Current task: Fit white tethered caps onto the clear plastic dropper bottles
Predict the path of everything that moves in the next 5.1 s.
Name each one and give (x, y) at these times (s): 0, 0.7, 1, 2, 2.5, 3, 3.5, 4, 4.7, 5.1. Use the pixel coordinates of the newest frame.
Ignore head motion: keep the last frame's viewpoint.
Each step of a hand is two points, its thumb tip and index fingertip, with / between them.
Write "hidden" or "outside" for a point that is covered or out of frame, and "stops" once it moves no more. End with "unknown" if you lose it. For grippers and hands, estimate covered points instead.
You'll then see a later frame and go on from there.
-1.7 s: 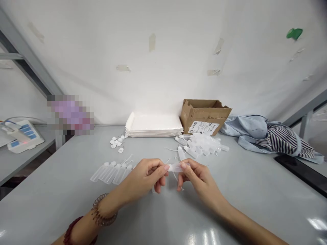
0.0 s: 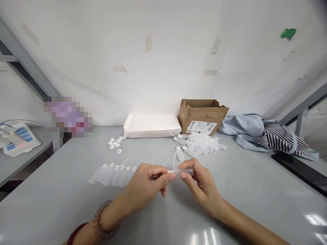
clear plastic dropper bottle: (183, 173) (177, 166) (192, 150) (187, 157) stops
white bottle cap: (171, 174) (169, 164) (183, 145) (184, 149) stops
clear plastic dropper bottle: hidden (154, 185) (154, 185) (154, 185) (154, 185) (152, 185) (160, 182) (165, 182) (164, 184) (164, 177)
white bottle cap: hidden hidden hidden hidden (120, 152) (121, 152) (122, 150) (159, 161) (162, 168) (159, 163)
left hand: (173, 174)/(166, 192) (164, 169)/(167, 166) (125, 138)/(126, 138) (120, 152)/(120, 153) (121, 154)/(120, 158) (120, 153)/(120, 156) (125, 148)/(122, 153) (161, 156)/(162, 161) (164, 162)/(163, 171) (160, 159)/(161, 164)
right hand: (180, 172)/(178, 174) (180, 162)/(177, 166) (189, 152)/(191, 149) (189, 152)/(188, 149) (150, 209)/(152, 165) (149, 202)/(148, 170) (160, 192)/(158, 166) (167, 192)/(165, 167) (166, 196)/(164, 177) (170, 184)/(167, 172)

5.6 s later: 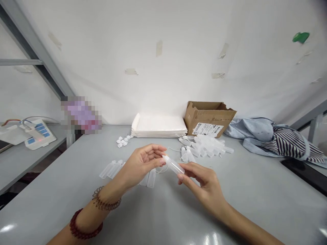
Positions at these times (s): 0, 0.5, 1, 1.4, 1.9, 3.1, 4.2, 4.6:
clear plastic dropper bottle: (176, 167) (172, 170) (175, 171) (175, 170) (178, 170) (178, 174) (197, 150) (192, 155)
white bottle cap: (166, 159) (163, 165) (167, 167) (167, 167) (168, 167) (170, 172) hidden hidden
left hand: (166, 158)/(167, 150) (170, 160)/(164, 169) (170, 163)/(164, 173) (170, 160)/(166, 163) (171, 163)/(167, 177) (172, 175)/(169, 187) (127, 142)/(127, 139) (126, 143)/(124, 144)
right hand: (179, 175)/(174, 168) (178, 178)/(175, 170) (179, 177)/(176, 171) (180, 170)/(175, 176) (184, 178)/(177, 167) (183, 172)/(182, 187) (196, 150)/(197, 150) (190, 152)/(195, 153)

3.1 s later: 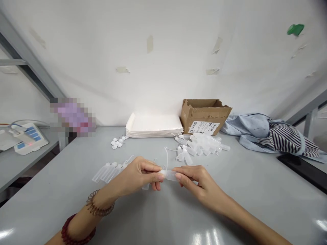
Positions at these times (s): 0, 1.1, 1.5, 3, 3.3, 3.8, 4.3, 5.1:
clear plastic dropper bottle: (172, 176) (192, 149) (188, 155) hidden hidden hidden hidden hidden
clear plastic dropper bottle: (146, 186) (146, 186) (146, 186) (172, 174) (168, 180) (162, 185) (163, 186) (163, 175)
white bottle cap: hidden hidden hidden (125, 147) (131, 144) (161, 165) (163, 169) (159, 164)
left hand: (165, 177)/(163, 189) (121, 144)/(122, 140) (120, 145)/(119, 146) (127, 149)/(126, 152) (133, 145)/(133, 148) (162, 160)/(162, 170) (164, 162)/(162, 175) (162, 163)/(162, 170)
right hand: (176, 173)/(176, 189) (191, 150)/(192, 150) (185, 152)/(190, 153) (175, 181)/(173, 161) (172, 184)/(166, 165) (166, 199)/(162, 171) (166, 199)/(164, 174) (178, 184)/(161, 182)

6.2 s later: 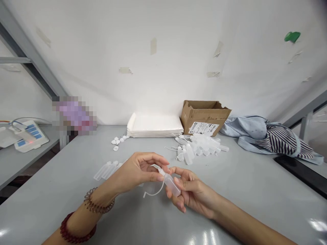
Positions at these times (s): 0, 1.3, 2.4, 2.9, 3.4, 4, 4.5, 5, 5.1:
clear plastic dropper bottle: (172, 185) (171, 173) (176, 177) (173, 174) (178, 172) (196, 150) (198, 145) (193, 146) (192, 147)
white bottle cap: (162, 173) (163, 168) (166, 171) (165, 170) (167, 170) (188, 145) (192, 140) hidden hidden
left hand: (165, 179)/(168, 166) (167, 165)/(159, 177) (169, 172)/(169, 178) (168, 164)/(159, 182) (171, 171)/(170, 176) (145, 146)/(145, 147) (119, 147)/(111, 154) (122, 149)/(116, 154) (123, 150)/(115, 154)
right hand: (173, 178)/(169, 175) (175, 182)/(173, 183) (174, 172)/(180, 178) (176, 180)/(173, 175) (175, 174)/(176, 173) (192, 151)/(195, 148) (194, 145)/(196, 142) (204, 150)/(191, 141) (202, 148)/(190, 140)

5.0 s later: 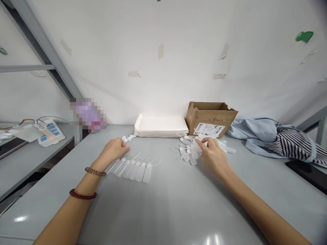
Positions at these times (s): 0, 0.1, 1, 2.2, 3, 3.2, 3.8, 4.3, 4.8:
clear plastic dropper bottle: (147, 174) (147, 174) (148, 175) (174, 178) (174, 179) (173, 174) (176, 166) (176, 171) (179, 162)
white bottle cap: hidden hidden (133, 149) (170, 162) (171, 163) (169, 160) (166, 157) (168, 160) (173, 155)
left hand: (130, 148)/(124, 152) (130, 148)/(123, 152) (135, 149)/(131, 152) (170, 155)/(168, 159) (171, 159)/(171, 156) (170, 157)/(170, 152) (167, 155)/(167, 150) (168, 158)/(165, 154) (164, 150)/(164, 154)
right hand: (209, 152)/(196, 142) (207, 149)/(195, 141) (144, 188)/(149, 166) (175, 187)/(170, 168) (176, 188)/(173, 169) (175, 183)/(176, 164) (182, 174)/(175, 161) (181, 171)/(172, 176) (183, 170)/(178, 160)

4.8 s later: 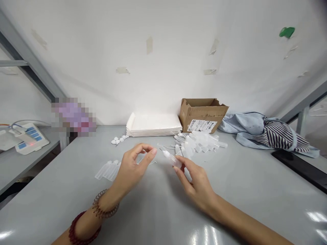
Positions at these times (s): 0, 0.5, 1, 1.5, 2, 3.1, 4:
clear plastic dropper bottle: (174, 160) (171, 167) (173, 167) (170, 163) (171, 168) (173, 168) (198, 139)
white bottle cap: (167, 154) (162, 164) (163, 164) (161, 161) (162, 165) (163, 166) (191, 135)
left hand: (157, 149)/(157, 154) (163, 158)/(158, 172) (164, 165)/(166, 167) (163, 157)/(158, 175) (163, 161)/(159, 179) (164, 162)/(157, 180) (116, 139)/(117, 140)
right hand: (177, 168)/(172, 159) (176, 174)/(168, 164) (176, 161)/(181, 176) (175, 169)/(170, 161) (176, 174)/(169, 165) (172, 174)/(168, 165) (198, 141)/(197, 138)

